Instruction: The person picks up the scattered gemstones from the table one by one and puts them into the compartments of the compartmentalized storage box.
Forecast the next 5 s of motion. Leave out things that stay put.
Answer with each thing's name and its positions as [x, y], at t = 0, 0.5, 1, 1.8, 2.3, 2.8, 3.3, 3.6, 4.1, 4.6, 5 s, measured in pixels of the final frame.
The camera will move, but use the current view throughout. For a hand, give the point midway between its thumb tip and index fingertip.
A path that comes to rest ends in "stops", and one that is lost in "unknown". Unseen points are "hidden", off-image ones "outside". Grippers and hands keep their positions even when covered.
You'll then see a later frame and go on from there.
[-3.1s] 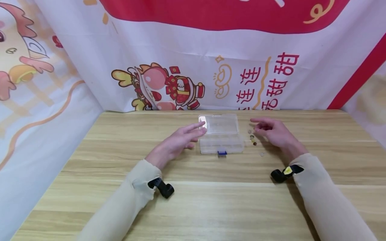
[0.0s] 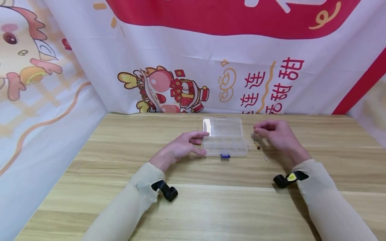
small clear gemstone: [254, 129] [247, 131] [242, 136] [241, 139] [241, 139] [241, 140] [241, 140] [241, 140] [241, 140] hidden hidden
right hand: [251, 128] [245, 131] [241, 136] [239, 139] [239, 139] [239, 140] [239, 140] [239, 140] [239, 140] [243, 133] [250, 131]

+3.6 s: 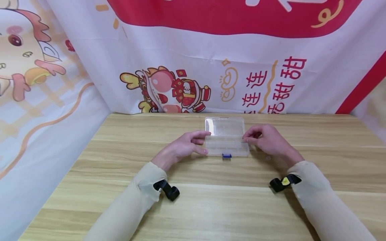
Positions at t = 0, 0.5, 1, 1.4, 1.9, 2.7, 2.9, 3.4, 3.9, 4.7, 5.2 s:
pale gray gemstone: [255, 135] [255, 135] [255, 135] [255, 135] [255, 135] [255, 136] [255, 136] [252, 133] [251, 130] [245, 131] [240, 133]
right hand: [241, 140] [241, 140] [245, 133] [251, 130] [252, 133] [253, 137] [252, 136] [250, 133] [248, 131] [243, 132] [238, 133]

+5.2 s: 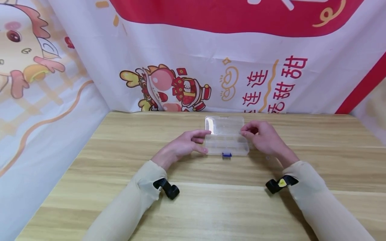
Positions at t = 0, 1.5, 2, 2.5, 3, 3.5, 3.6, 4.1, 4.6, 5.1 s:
pale gray gemstone: [241, 132] [234, 138] [234, 138] [234, 139] [234, 139] [233, 139] [233, 139] [234, 140] hidden hidden
right hand: [239, 132] [232, 138] [232, 139] [232, 139] [232, 139] [232, 139] [232, 139] [232, 139] [240, 133] [250, 133]

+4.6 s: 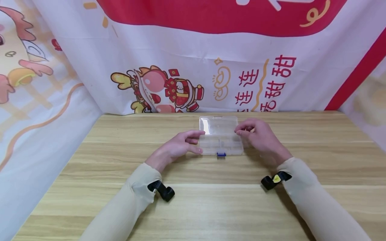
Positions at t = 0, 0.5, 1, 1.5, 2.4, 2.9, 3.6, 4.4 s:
dark green gemstone: hidden [250, 139] [250, 139] [250, 139] [249, 137] [248, 135] [246, 134] [240, 130]
right hand: [234, 132] [243, 132] [246, 136] [246, 137] [246, 135] [245, 134] [244, 132] [237, 129]

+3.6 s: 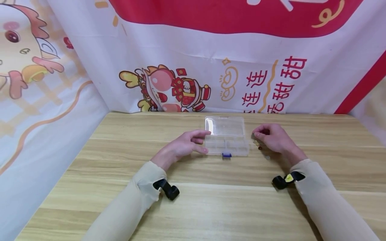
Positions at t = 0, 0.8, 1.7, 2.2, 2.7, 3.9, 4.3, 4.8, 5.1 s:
dark green gemstone: [253, 135] [246, 131] [240, 130] [235, 132] [232, 132] [225, 140] stops
right hand: [251, 133] [244, 130] [236, 129] [233, 131] [229, 132] [223, 140] stops

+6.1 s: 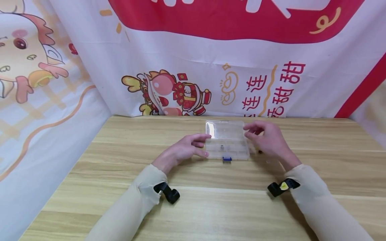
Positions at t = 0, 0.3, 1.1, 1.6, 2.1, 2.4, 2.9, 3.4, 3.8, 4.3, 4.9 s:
yellow gemstone: hidden hidden [256, 149] [254, 146] [253, 143] [251, 137] [247, 133] [242, 135] [238, 135] [234, 136] [228, 139]
right hand: [241, 132] [246, 136] [251, 144] [251, 144] [249, 142] [248, 138] [244, 135] [239, 135] [235, 135] [232, 136] [226, 139]

